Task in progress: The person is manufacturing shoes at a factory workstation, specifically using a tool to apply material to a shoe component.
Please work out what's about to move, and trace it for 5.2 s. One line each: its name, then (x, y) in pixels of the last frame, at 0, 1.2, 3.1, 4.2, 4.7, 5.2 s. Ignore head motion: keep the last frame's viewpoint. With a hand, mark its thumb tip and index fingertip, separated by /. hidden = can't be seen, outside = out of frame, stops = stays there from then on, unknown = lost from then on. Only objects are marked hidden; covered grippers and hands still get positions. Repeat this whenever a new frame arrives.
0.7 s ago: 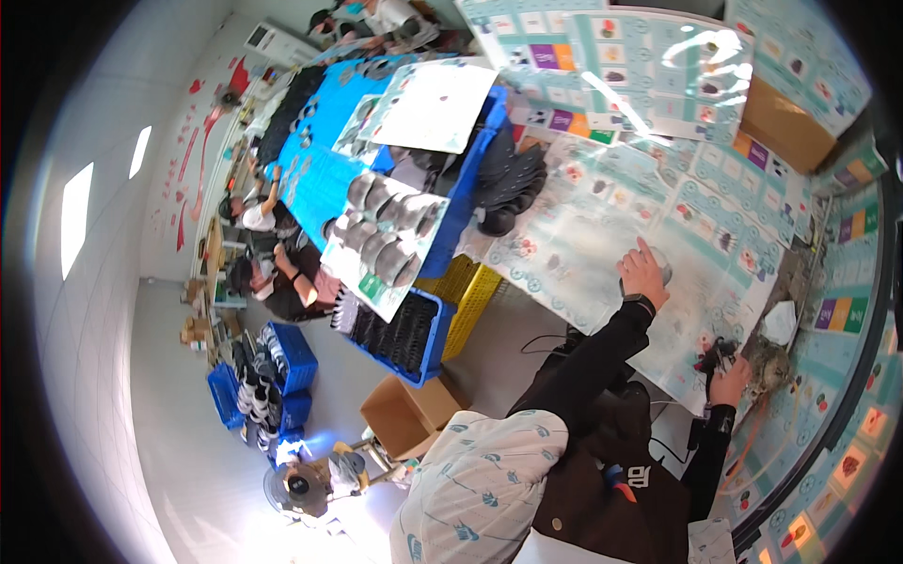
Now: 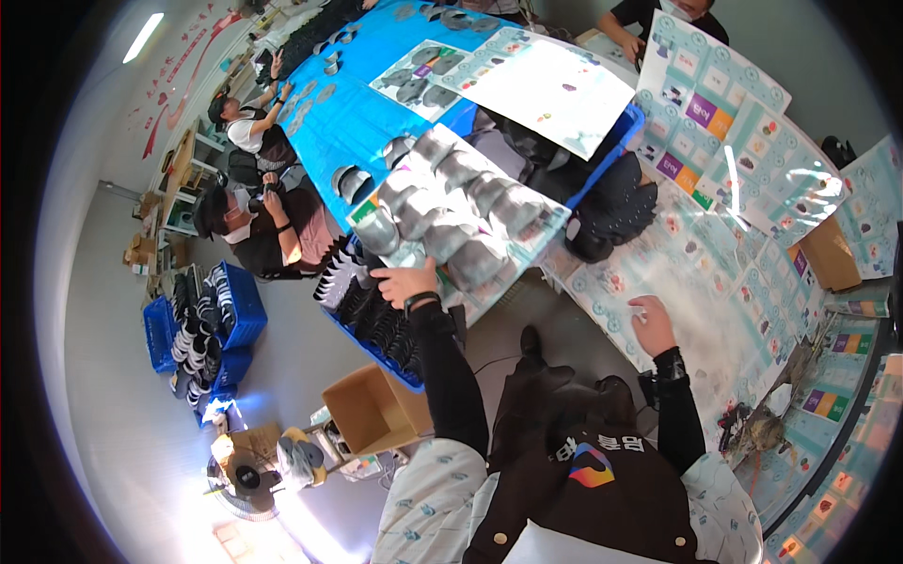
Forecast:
gray curved shoe toe piece: (405, 264) (404, 282) (320, 146) (351, 62) stops
printed board loaded with gray shoe pieces: (456, 220) (450, 224) (350, 128) (361, 92) stops
large glossy printed sheet: hidden hidden hidden (514, 101) (531, 92) (520, 71)
left hand: (432, 255)/(370, 271) (437, 309)/(433, 297) (342, 163)/(338, 160) (484, 187)/(486, 192) (512, 132)/(507, 130) (473, 123)/(472, 121)
right hand: (636, 316)/(633, 302) (626, 291)/(619, 284) (592, 267)/(597, 259) (629, 247)/(626, 243) (595, 224)/(595, 221) (592, 146)/(594, 144)

